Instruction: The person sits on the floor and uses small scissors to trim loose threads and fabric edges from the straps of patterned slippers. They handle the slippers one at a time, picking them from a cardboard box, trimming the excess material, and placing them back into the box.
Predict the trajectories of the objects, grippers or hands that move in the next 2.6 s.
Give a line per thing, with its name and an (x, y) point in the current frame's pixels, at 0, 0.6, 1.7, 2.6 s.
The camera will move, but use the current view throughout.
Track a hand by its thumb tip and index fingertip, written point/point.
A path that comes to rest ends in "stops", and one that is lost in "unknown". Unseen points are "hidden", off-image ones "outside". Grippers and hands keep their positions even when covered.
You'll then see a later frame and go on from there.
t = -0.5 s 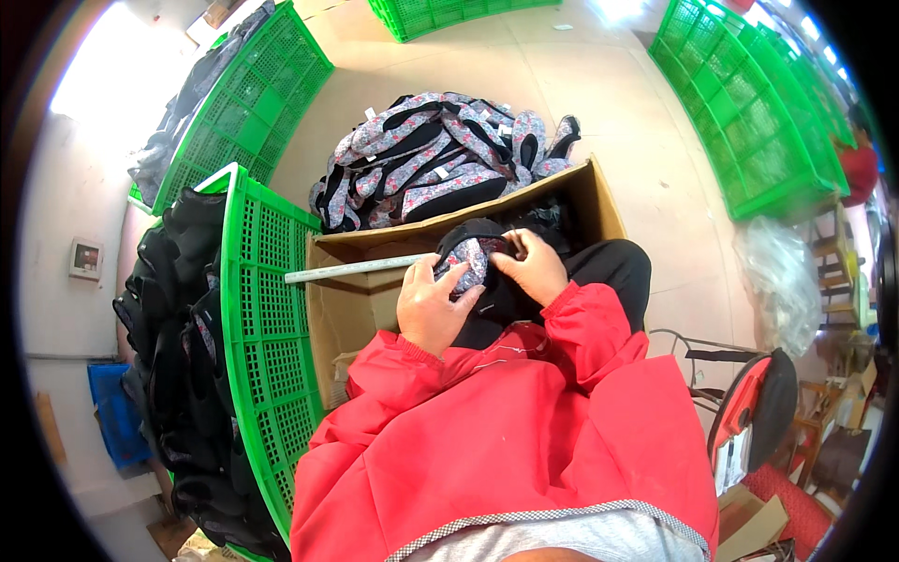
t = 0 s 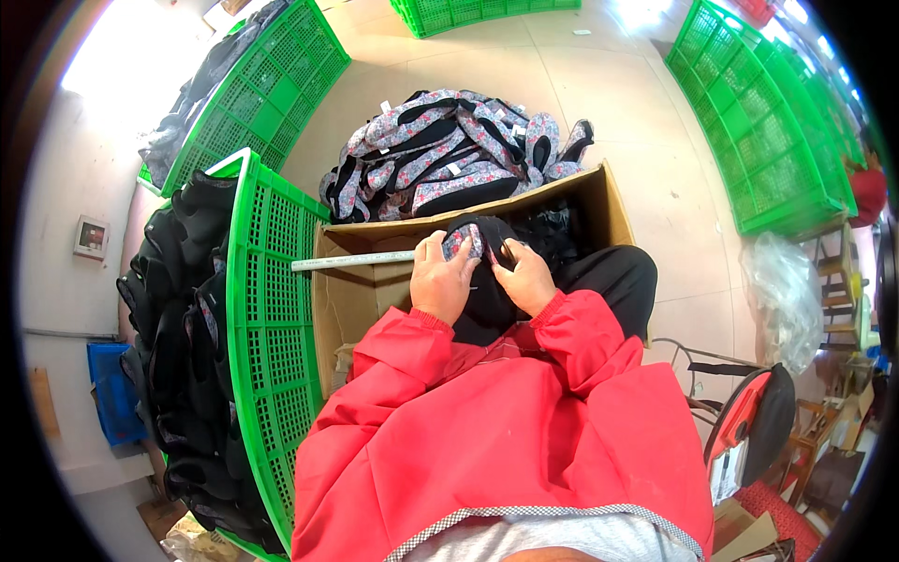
black slipper with floral lining: (469, 249) (459, 229) (460, 239) (457, 269)
small thread scissors: (507, 253) (489, 259) (504, 267) (526, 283)
left hand: (472, 262)/(468, 240) (438, 233)/(435, 232) (431, 250)/(430, 247) (504, 315)/(489, 307)
right hand: (495, 266)/(503, 255) (480, 271)/(489, 263) (486, 282)/(498, 273) (526, 281)/(508, 298)

